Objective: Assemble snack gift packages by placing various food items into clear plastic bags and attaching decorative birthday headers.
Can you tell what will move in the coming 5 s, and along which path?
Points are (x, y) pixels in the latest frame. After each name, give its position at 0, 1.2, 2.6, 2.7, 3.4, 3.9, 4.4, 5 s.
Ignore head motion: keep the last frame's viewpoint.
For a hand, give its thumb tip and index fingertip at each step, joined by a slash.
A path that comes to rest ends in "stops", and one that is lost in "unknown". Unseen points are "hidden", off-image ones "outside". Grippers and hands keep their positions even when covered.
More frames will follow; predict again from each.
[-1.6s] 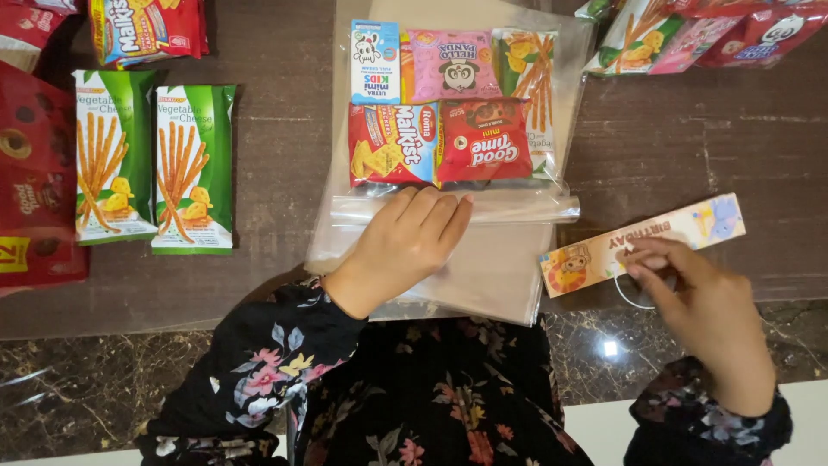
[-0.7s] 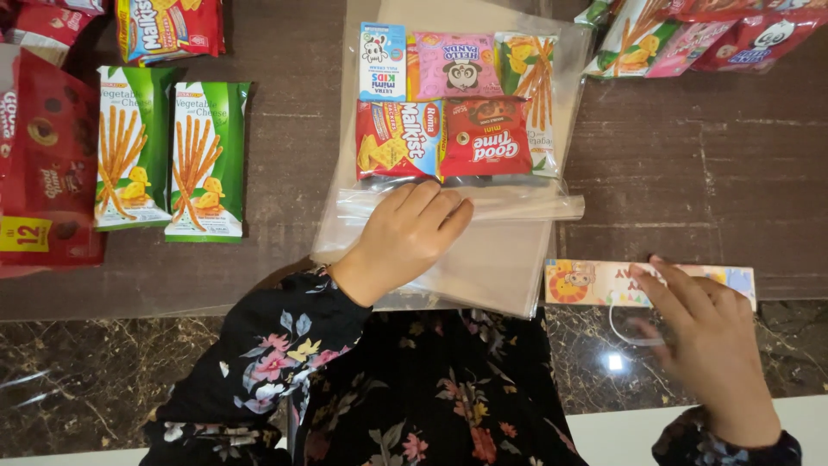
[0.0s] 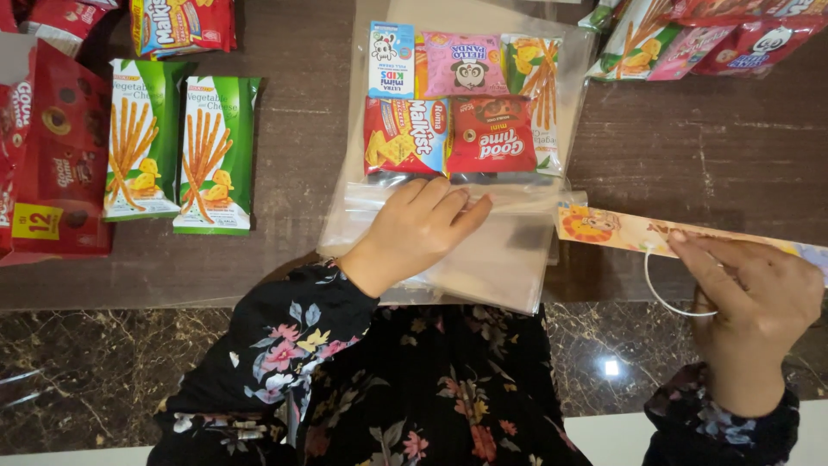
Happy Birthday header with loop: (699, 242) (595, 212) (518, 206) (515, 206) (453, 199) (462, 202) (459, 207) (460, 219)
clear bag filled with snacks: (466, 110) (465, 107) (439, 110) (439, 112) (438, 109) (453, 110) (461, 109) (462, 113)
left hand: (468, 195)/(485, 199) (475, 202)/(478, 198) (381, 247)/(334, 187) (378, 242)/(334, 187) (366, 242)/(336, 190) (366, 233)/(351, 199) (369, 234)/(355, 208) (370, 243)/(362, 212)
right hand: (721, 251)/(670, 238) (565, 206)/(546, 214) (494, 206)/(475, 210) (489, 203)/(471, 210) (429, 205)/(411, 209) (427, 206)/(415, 207) (481, 239)/(487, 210) (539, 250)/(573, 204)

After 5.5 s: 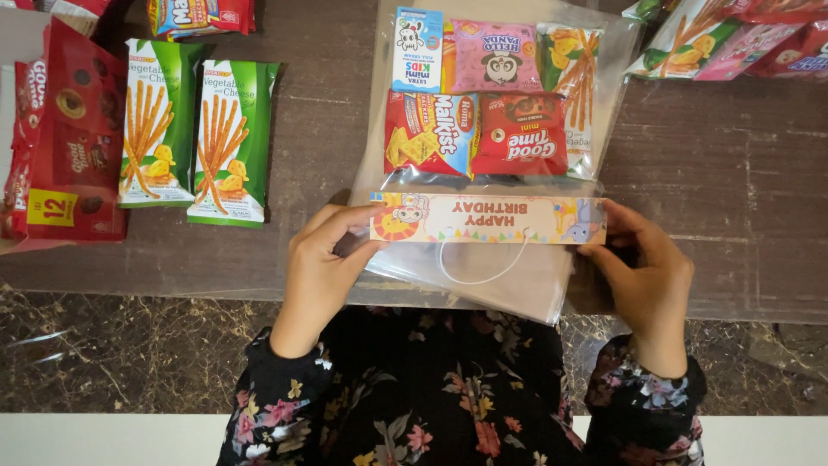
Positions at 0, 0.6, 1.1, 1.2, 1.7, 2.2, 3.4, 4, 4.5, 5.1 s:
Happy Birthday header with loop: (488, 219) (489, 219) (490, 219) (490, 220) (489, 219) (488, 220) (493, 215) (427, 213) (424, 233) (450, 168)
clear bag filled with snacks: (493, 109) (493, 109) (497, 109) (497, 108) (493, 108) (497, 107) (505, 108) (483, 135) (480, 136) (497, 102)
left hand: (384, 242)/(384, 210) (382, 242)/(378, 207) (383, 244)/(378, 205) (384, 244)/(378, 208) (380, 246)/(366, 196) (376, 245)/(378, 215) (385, 242)/(386, 212) (450, 260)/(446, 218) (438, 233)/(446, 245) (453, 178)/(436, 203)
right hand: (587, 247)/(609, 204) (582, 246)/(605, 211) (581, 248)/(613, 218) (581, 246)/(605, 221) (581, 243)/(592, 229) (592, 252)/(607, 218) (538, 216)/(523, 209) (489, 245)/(481, 246) (468, 303)/(453, 238) (541, 43)/(522, 45)

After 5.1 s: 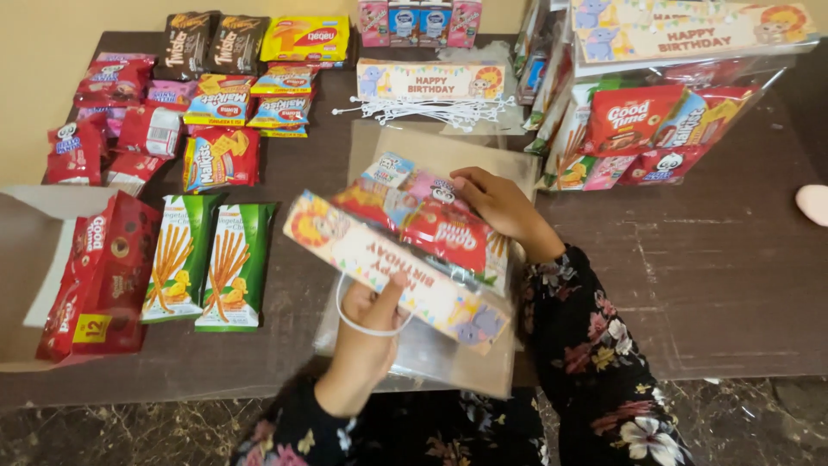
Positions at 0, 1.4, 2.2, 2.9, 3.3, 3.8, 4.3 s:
Happy Birthday header with loop: (397, 271) (761, 76) (724, 74) (738, 52) (724, 53) (724, 53) (703, 64)
clear bag filled with snacks: (427, 223) (708, 155) (687, 153) (686, 143) (681, 143) (691, 144) (685, 150)
left hand: (402, 277)/(390, 296) (730, 47)/(761, 50) (698, 49)/(720, 28) (617, 57)/(602, 41) (601, 131)/(540, 116) (616, 147)/(555, 109) (726, 103)/(776, 31)
right hand: (458, 180)/(451, 178) (654, 213)/(649, 209) (655, 221)/(658, 204) (639, 228)/(659, 208) (672, 207)/(744, 194) (761, 148)/(805, 145) (814, 73)/outside

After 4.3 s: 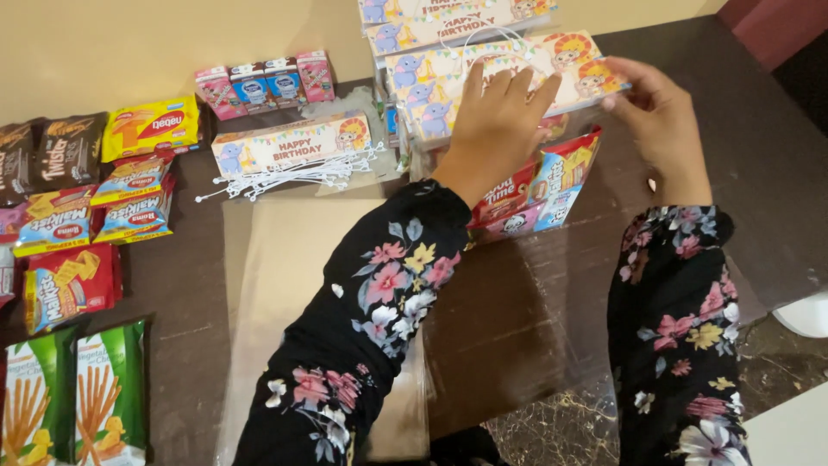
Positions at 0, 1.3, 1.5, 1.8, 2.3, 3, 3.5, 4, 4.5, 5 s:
clear bag filled with snacks: (524, 181) (511, 189) stops
empty clear plastic bag: (317, 311) (317, 311) (317, 311) (317, 311) (317, 311) (318, 325) (313, 328) (310, 316) (306, 309) (298, 328)
left hand: (544, 135)/(555, 76) (511, 114)/(508, 111) (427, 172)/(439, 149) (355, 296)/(362, 263) (282, 381)/(266, 334) (225, 295)/(192, 267) (216, 307)/(201, 289) (209, 306)/(213, 287) (198, 310)/(216, 290) (210, 310)/(216, 287)
right hand: (603, 99)/(606, 63) (608, 91)/(606, 85) (610, 93)/(610, 81) (573, 153)/(598, 125) (367, 352)/(380, 303) (369, 281)/(379, 244) (383, 311)/(385, 281) (385, 281)/(385, 262) (394, 236)/(396, 232) (360, 282)/(356, 265)

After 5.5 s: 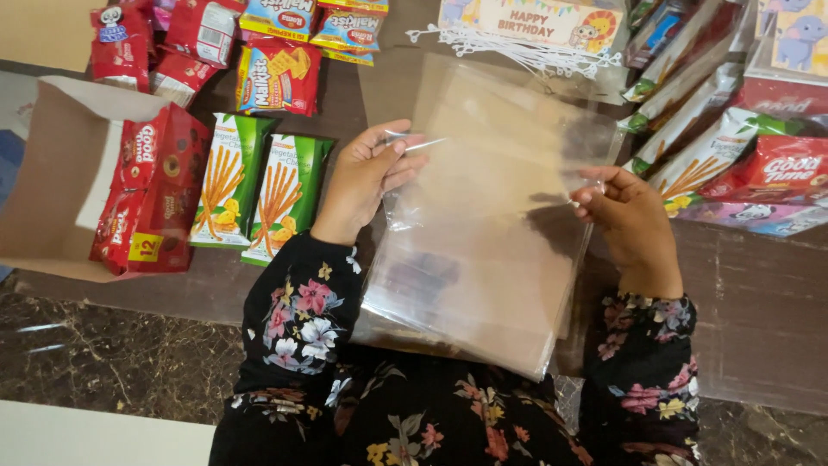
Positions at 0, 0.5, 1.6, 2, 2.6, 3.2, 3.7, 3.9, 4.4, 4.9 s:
empty clear plastic bag: (481, 214) (482, 217) (491, 215) (507, 192) (488, 229) (485, 230) (486, 225) stops
left hand: (403, 143)/(407, 126) (388, 133)/(377, 117) (404, 166)/(413, 128) (412, 106)/(427, 89) (393, 253)/(404, 257) (447, 341)/(459, 284) (445, 298)/(467, 275) (460, 318)/(468, 281) (460, 301)/(464, 292) (464, 300)/(459, 296)
right hand: (581, 192)/(583, 173) (564, 266)/(558, 252) (616, 182)/(597, 150) (738, 124)/(724, 107) (599, 306)/(562, 302) (483, 310)/(493, 247) (487, 305)/(491, 257) (489, 302)/(493, 256) (486, 291)/(485, 279) (489, 282)/(494, 283)

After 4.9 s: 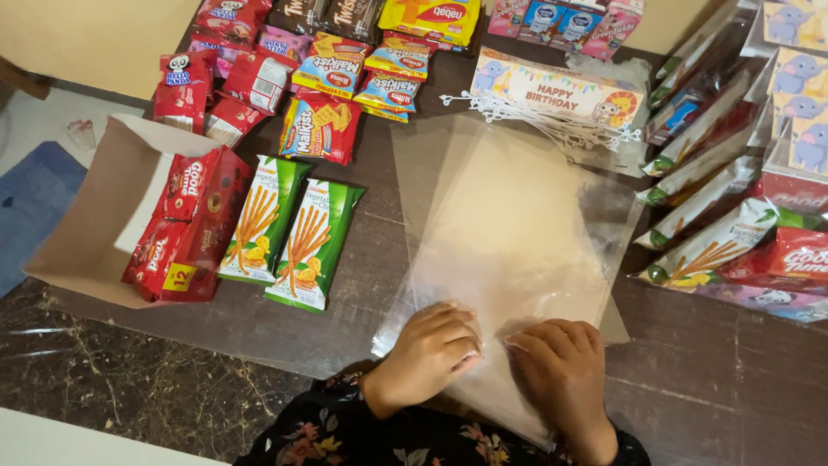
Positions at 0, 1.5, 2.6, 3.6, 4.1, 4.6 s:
green vegetable cheese stick packet: (314, 243) (314, 243) (314, 243) (326, 235) (486, 233) (533, 189)
left hand: (482, 356)/(477, 351) (446, 427)/(479, 351) (454, 349)/(448, 296) (340, 268)/(317, 241) (457, 259)/(465, 223) (485, 201)/(455, 146)
right hand: (508, 340)/(513, 342) (591, 385)/(600, 343) (548, 342)/(569, 298) (539, 353)/(546, 313) (579, 284)/(576, 239) (580, 212)/(578, 195)

